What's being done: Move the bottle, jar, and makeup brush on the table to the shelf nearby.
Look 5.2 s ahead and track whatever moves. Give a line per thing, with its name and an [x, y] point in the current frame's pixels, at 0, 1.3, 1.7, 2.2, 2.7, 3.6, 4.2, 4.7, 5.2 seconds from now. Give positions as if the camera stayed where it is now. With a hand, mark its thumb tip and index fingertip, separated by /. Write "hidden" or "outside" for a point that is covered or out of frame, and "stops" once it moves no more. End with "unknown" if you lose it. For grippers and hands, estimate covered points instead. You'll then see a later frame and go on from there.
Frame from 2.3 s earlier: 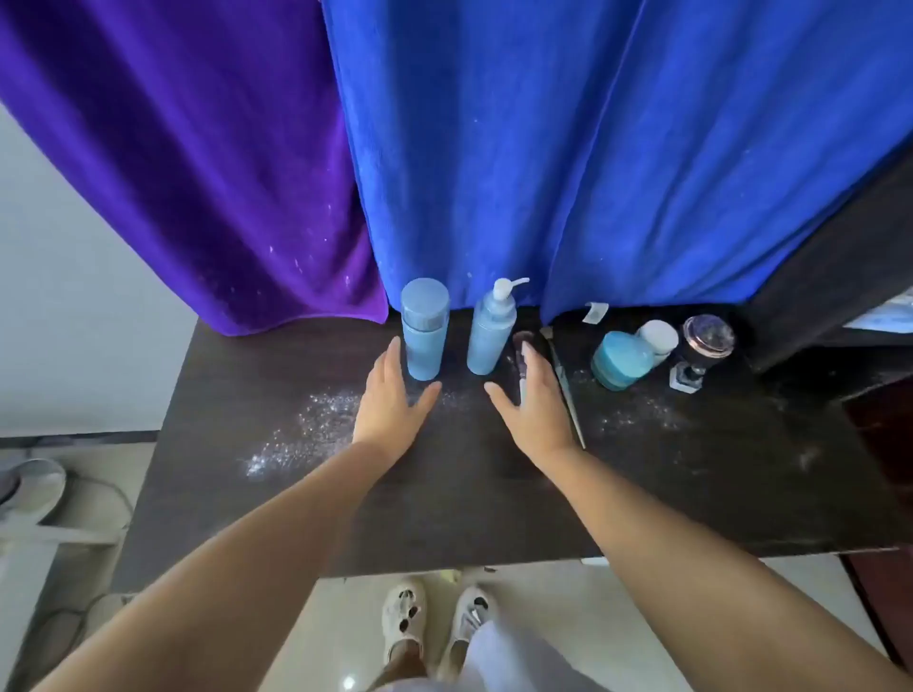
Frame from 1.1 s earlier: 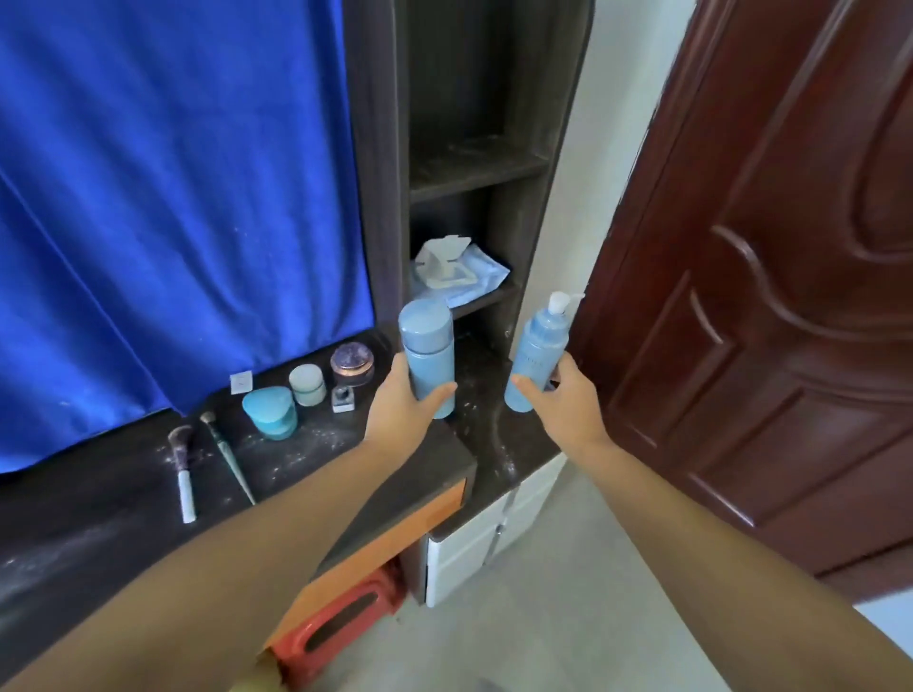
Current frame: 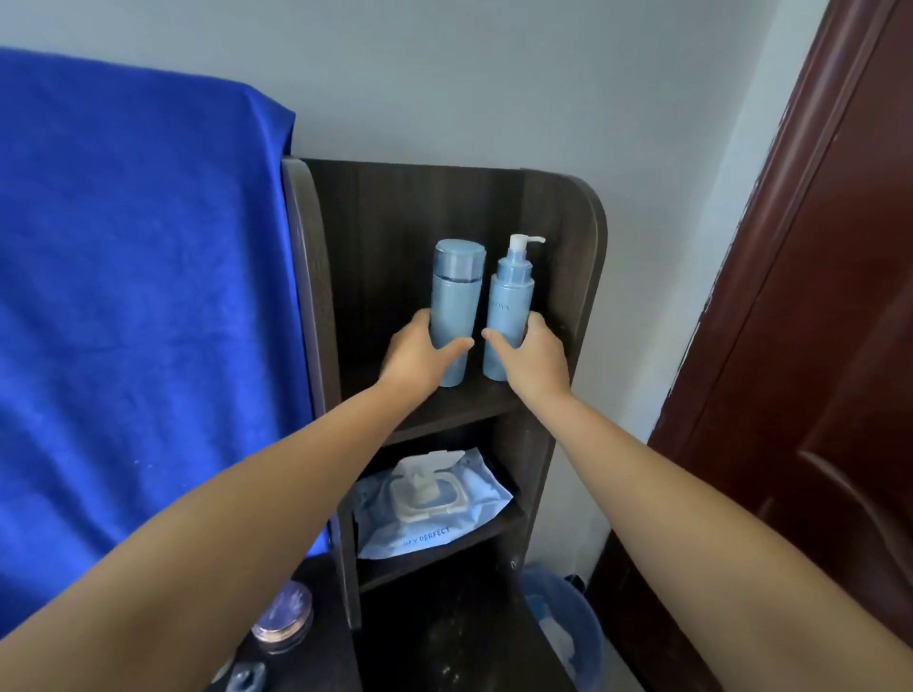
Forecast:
white-handled makeup brush: outside outside outside outside outside [362, 366] [353, 426] stops
green-handled makeup brush: outside outside outside outside [44, 634] [421, 391] [404, 415] stops
left hand: [469, 337]/[439, 310] [341, 571]/[338, 538] outside outside outside [375, 400]/[373, 375] [303, 484]/[295, 470] outside outside/[116, 649]
right hand: [484, 328]/[509, 320] [391, 549]/[384, 522] outside outside [51, 687]/[68, 647] [406, 390]/[403, 383] [426, 383]/[404, 377] outside/[244, 643] [225, 689]/[246, 650]

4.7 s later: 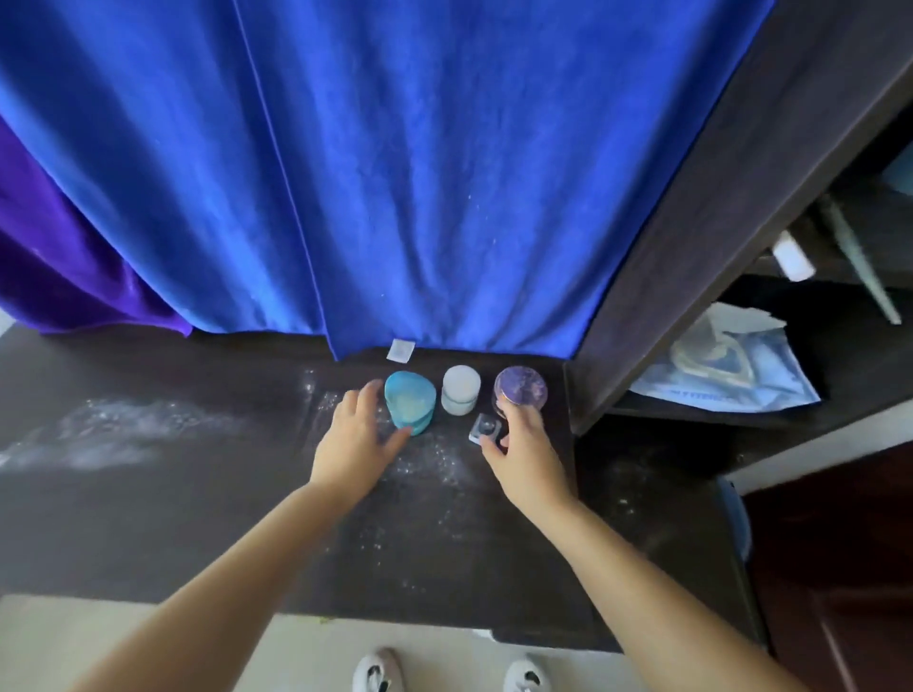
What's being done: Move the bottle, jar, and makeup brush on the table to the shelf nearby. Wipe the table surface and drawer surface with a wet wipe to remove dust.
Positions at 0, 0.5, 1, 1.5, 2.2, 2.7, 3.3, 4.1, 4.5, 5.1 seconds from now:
teal jar: [409, 401] [418, 398] outside [905, 150] [887, 141] stops
small square glass bottle with black cap: [486, 428] [498, 424] outside outside outside stops
small white jar with blue stripe: [459, 390] [459, 390] [459, 390] [459, 390] [459, 389] [459, 388] [547, 334] [908, 212] outside outside
jar with rose-gold lid: [521, 391] [521, 391] [521, 391] [521, 391] [521, 391] [515, 388] [656, 411] outside outside outside
left hand: [406, 427]/[379, 381] [438, 420]/[409, 360] outside outside/[906, 69] [706, 335]/[722, 320] [472, 401]/[448, 360] [568, 375]/[556, 307] outside outside [732, 343]/[688, 326]
right hand: [482, 436]/[493, 402] [482, 430]/[500, 409] outside outside [839, 413]/[829, 410] [494, 404]/[533, 362] [621, 450]/[683, 359] outside outside [735, 349]/[718, 339]

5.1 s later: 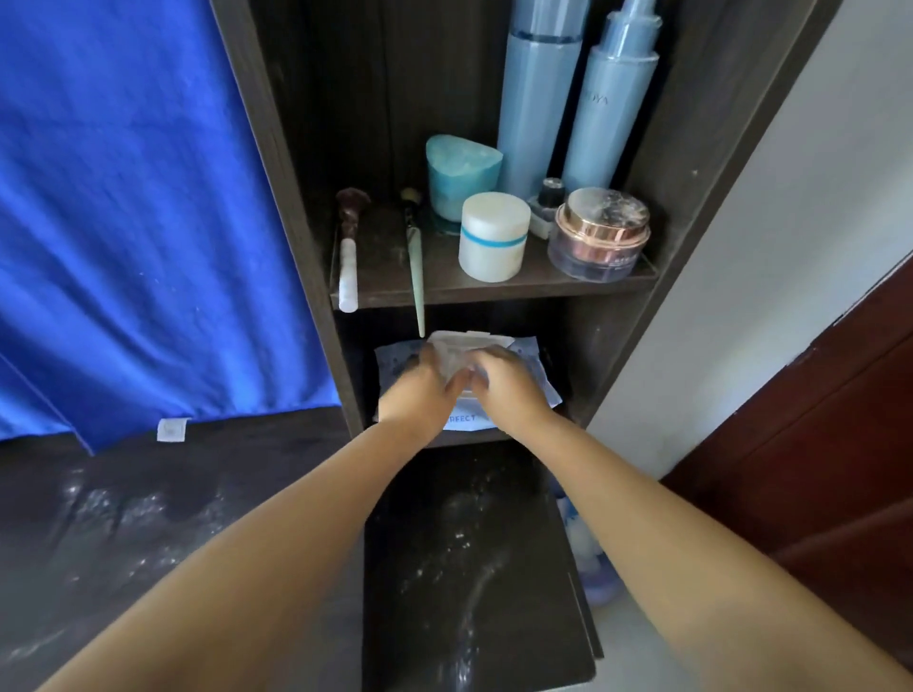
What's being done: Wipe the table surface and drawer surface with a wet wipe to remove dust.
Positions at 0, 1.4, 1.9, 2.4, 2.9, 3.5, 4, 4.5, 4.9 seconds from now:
white wet wipe: [462, 370] [245, 573] [277, 635] [248, 612] [302, 565] [291, 523] [316, 493] [331, 460] [264, 469]
left hand: [460, 364]/[433, 354] [227, 555]/[207, 570] [215, 603]/[238, 570] [37, 641]/[56, 593] [35, 635]/[61, 598] [31, 641]/[59, 594] stops
right hand: [471, 369]/[463, 362] [259, 545]/[250, 540] [325, 619]/[320, 627] [189, 664]/[230, 605] [241, 589]/[300, 539] [246, 539]/[281, 497] [278, 511]/[300, 470] [293, 471]/[323, 436] [249, 490]/[240, 467]

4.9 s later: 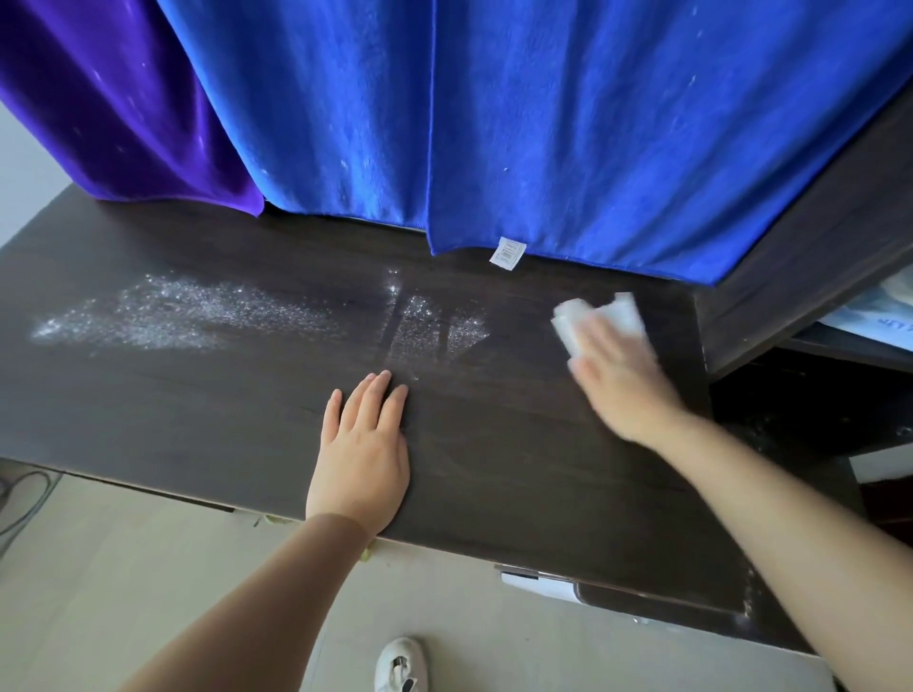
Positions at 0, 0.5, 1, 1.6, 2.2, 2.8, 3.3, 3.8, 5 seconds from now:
white wet wipe: [601, 328] [580, 312] [510, 319] [614, 371] [362, 443] [303, 428] [226, 407] [345, 324] [314, 268]
left hand: [390, 426]/[392, 393] [389, 424]/[391, 393] [388, 425]/[388, 389] [386, 429]/[388, 380] [162, 383]/[179, 346] [165, 385]/[185, 353] stops
right hand: [582, 345]/[563, 318] [563, 335]/[552, 303] [501, 346]/[476, 330] [589, 393]/[589, 347] [329, 481]/[338, 432] [271, 472]/[276, 427] [179, 465]/[203, 409] [299, 351]/[327, 313] [276, 290]/[293, 256]

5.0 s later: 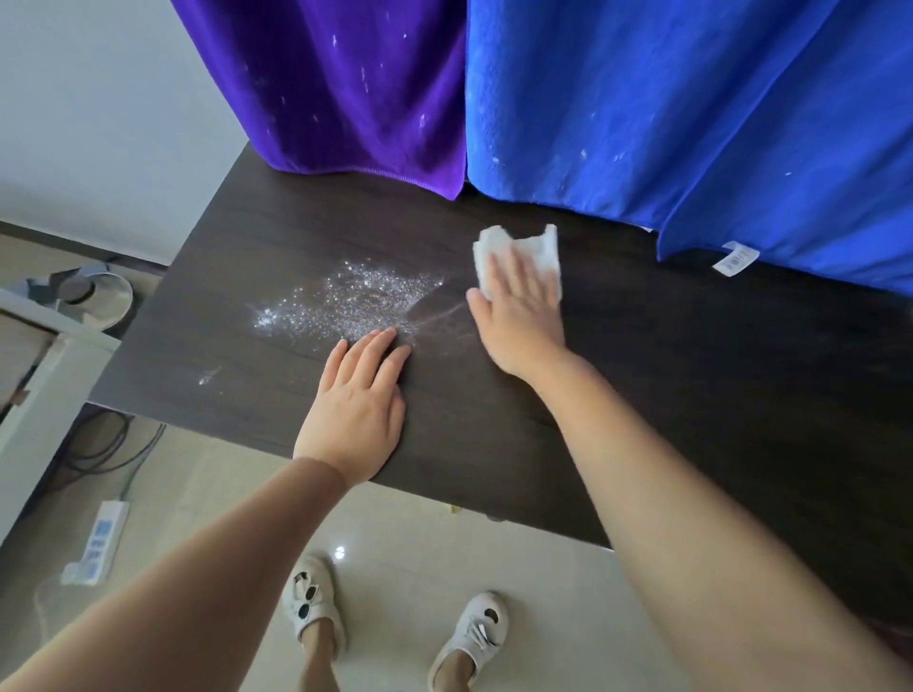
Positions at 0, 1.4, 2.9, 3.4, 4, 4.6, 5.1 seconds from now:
white wet wipe: [518, 263] [212, 382] [508, 299] [573, 274] [492, 232] [420, 223] [228, 213]
left hand: [393, 387]/[397, 352] [182, 335]/[201, 303] [174, 335]/[204, 309] [175, 335]/[202, 307] [179, 335]/[202, 306] [179, 338]/[201, 309] [123, 296]/[150, 275]
right hand: [480, 286]/[490, 246] [168, 420]/[202, 374] [481, 324]/[502, 284] [574, 330]/[573, 265] [459, 252]/[481, 220] [390, 248]/[407, 211] [213, 254]/[216, 212]

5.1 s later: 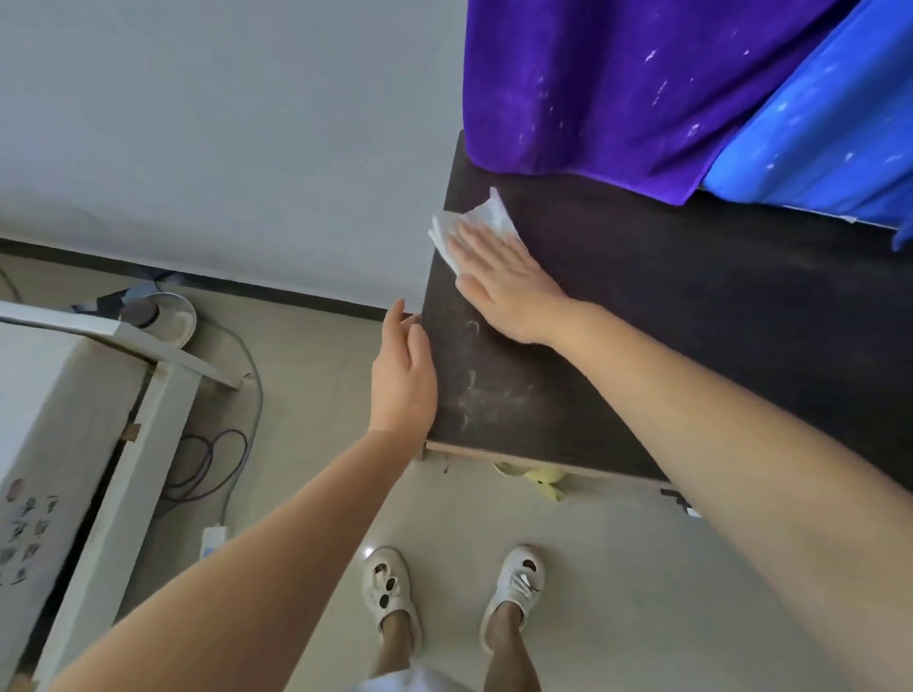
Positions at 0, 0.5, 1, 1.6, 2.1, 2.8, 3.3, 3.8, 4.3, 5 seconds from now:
white wet wipe: [475, 233] [635, 296] [621, 363] [642, 400] [758, 419] [834, 311] [545, 345] [890, 517] outside outside
left hand: [417, 326]/[417, 302] [392, 316]/[452, 326] [406, 325]/[457, 337] [488, 385]/[487, 345] [577, 387]/[563, 352] [542, 384]/[523, 349] [521, 356]/[500, 313] [708, 446]/[678, 407] outside outside
right hand: [464, 275]/[453, 232] [659, 360]/[626, 286] [662, 425]/[647, 356] [617, 433]/[615, 391] [749, 462]/[724, 420] [822, 356]/[810, 300] [567, 395]/[528, 349] outside/[893, 510] outside outside

